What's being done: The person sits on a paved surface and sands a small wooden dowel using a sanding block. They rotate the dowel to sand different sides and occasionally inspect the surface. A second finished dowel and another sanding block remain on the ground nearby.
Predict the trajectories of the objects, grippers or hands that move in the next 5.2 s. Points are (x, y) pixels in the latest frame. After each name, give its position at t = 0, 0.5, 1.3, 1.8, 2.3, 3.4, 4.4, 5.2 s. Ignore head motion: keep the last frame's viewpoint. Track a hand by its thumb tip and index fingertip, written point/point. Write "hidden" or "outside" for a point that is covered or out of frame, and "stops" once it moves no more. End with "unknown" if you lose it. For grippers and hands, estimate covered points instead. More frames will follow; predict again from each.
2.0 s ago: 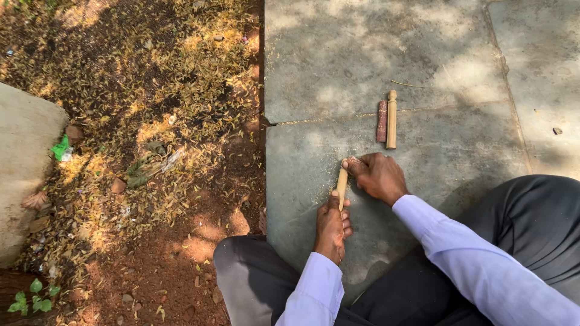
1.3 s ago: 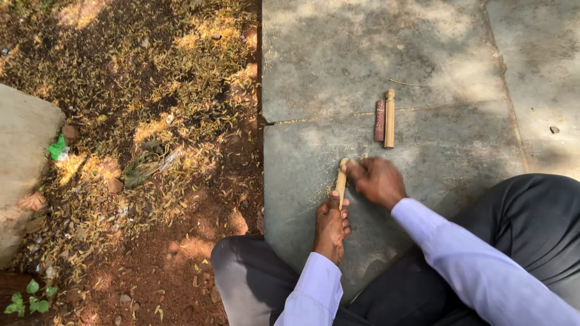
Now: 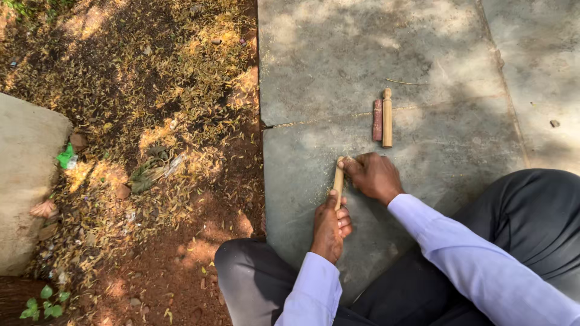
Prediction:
light wooden dowel with rounded head: (338, 184) (339, 185) (343, 183) (337, 183) (340, 183) (340, 183) (302, 202) (337, 190)
small reddish sandpaper piece: hidden hidden (354, 183) (367, 168) (350, 164) hidden (354, 167) (358, 156)
left hand: (332, 193)/(343, 203) (336, 193)/(347, 205) (340, 194)/(349, 206) (334, 192)/(346, 206) (334, 191)/(346, 205) (334, 192)/(346, 205) (302, 214)/(319, 218) (331, 199)/(348, 209)
right hand: (344, 171)/(356, 187) (342, 170)/(354, 183) (345, 176)/(356, 187) (345, 171)/(356, 187) (343, 166)/(355, 183) (344, 167)/(356, 184) (348, 165)/(366, 184) (357, 158)/(366, 176)

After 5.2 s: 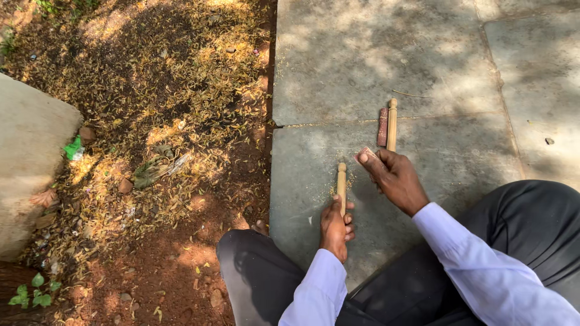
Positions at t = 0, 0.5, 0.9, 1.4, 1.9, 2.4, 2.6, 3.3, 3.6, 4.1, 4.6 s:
light wooden dowel with rounded head: (342, 188) (343, 183) (344, 185) (337, 189) (341, 219) (352, 218) (355, 230) (343, 218) (349, 196) (342, 180) (343, 171)
small reddish sandpaper piece: (365, 155) (348, 162) (348, 165) (366, 153) (394, 167) (427, 168) (425, 177) (425, 163) (404, 156) (376, 147) (390, 127)
left hand: (335, 196)/(350, 207) (338, 194)/(351, 205) (341, 193)/(352, 205) (335, 199)/(347, 206) (343, 237)/(326, 227) (353, 241)/(340, 235) (355, 250)/(344, 245) (347, 238)/(333, 233) (348, 219)/(333, 209) (343, 193)/(333, 188) (343, 190)/(333, 189)
right hand: (364, 155)/(371, 174) (350, 169)/(360, 174) (346, 173)/(362, 190) (364, 154)/(366, 158) (395, 171)/(393, 172) (426, 176)/(423, 184) (426, 182)/(423, 188) (425, 169)/(421, 174) (404, 162)/(401, 168) (376, 151)/(379, 157) (388, 131)/(389, 139)

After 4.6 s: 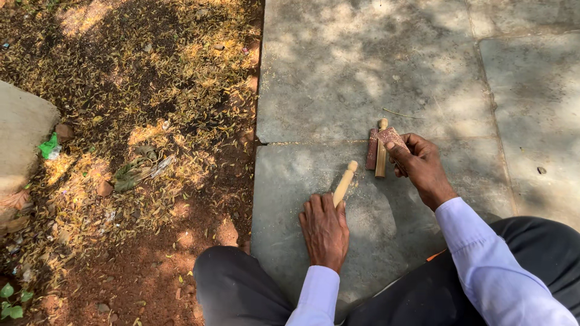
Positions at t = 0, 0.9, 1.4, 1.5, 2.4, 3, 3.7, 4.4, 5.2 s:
light wooden dowel with rounded head: (343, 186) (330, 145) (323, 137) (324, 138) (328, 149) (330, 162) (338, 183) (342, 200) (343, 198)
small reddish sandpaper piece: (391, 140) (374, 112) (356, 105) (348, 110) (344, 125) (339, 141) (344, 181) (348, 189) (352, 198)
left hand: (343, 205)/(333, 204) (319, 143)/(341, 145) (312, 136)/(333, 140) (312, 137)/(334, 141) (319, 147)/(326, 140) (320, 162)/(329, 160) (329, 190)/(343, 201) (334, 207)/(350, 220) (336, 205)/(351, 212)
right hand: (389, 145)/(391, 152) (364, 112)/(349, 115) (358, 104)/(352, 114) (351, 110)/(344, 119) (336, 135)/(338, 146) (335, 146)/(343, 165) (340, 180)/(343, 192) (344, 181)/(355, 198) (342, 192)/(352, 200)

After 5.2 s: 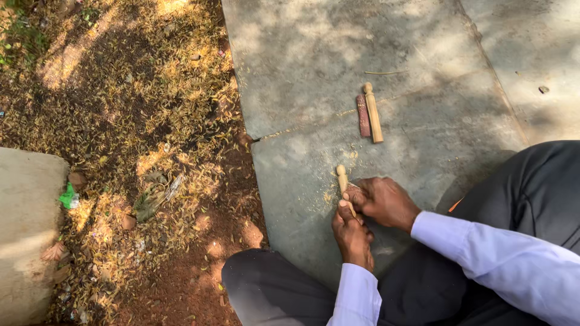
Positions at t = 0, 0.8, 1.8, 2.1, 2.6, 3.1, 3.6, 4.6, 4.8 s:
small reddish sandpaper piece: (353, 188) hidden (358, 186) hidden hidden hidden (352, 185) (341, 168) (338, 164)
left hand: (339, 199)/(356, 203) (341, 202)/(357, 206) (351, 200)/(361, 207) (346, 202)/(360, 206) (337, 200)/(354, 203) stops
right hand: (341, 185)/(354, 191) (345, 176)/(356, 181) (348, 184)/(352, 183) (343, 179)/(356, 187) (343, 173)/(358, 185) (342, 173)/(359, 184) (343, 178)/(355, 193) (339, 179)/(351, 190) (339, 173)/(359, 184)

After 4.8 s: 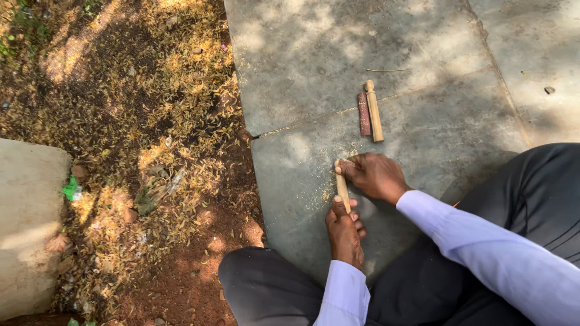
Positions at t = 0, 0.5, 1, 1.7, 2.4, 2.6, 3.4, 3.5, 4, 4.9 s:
left hand: (337, 199)/(356, 206) (336, 199)/(356, 207) (334, 199)/(354, 208) (337, 199)/(356, 208) (345, 201)/(361, 210) stops

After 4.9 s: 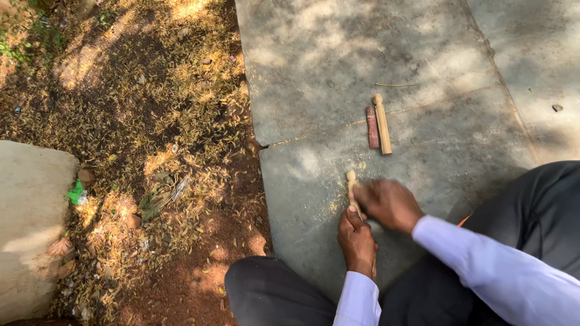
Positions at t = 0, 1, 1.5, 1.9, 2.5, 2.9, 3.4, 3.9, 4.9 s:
small reddish sandpaper piece: hidden (351, 167) (353, 188) (354, 190) (351, 170) (354, 178) (356, 188) (351, 166) (355, 188)

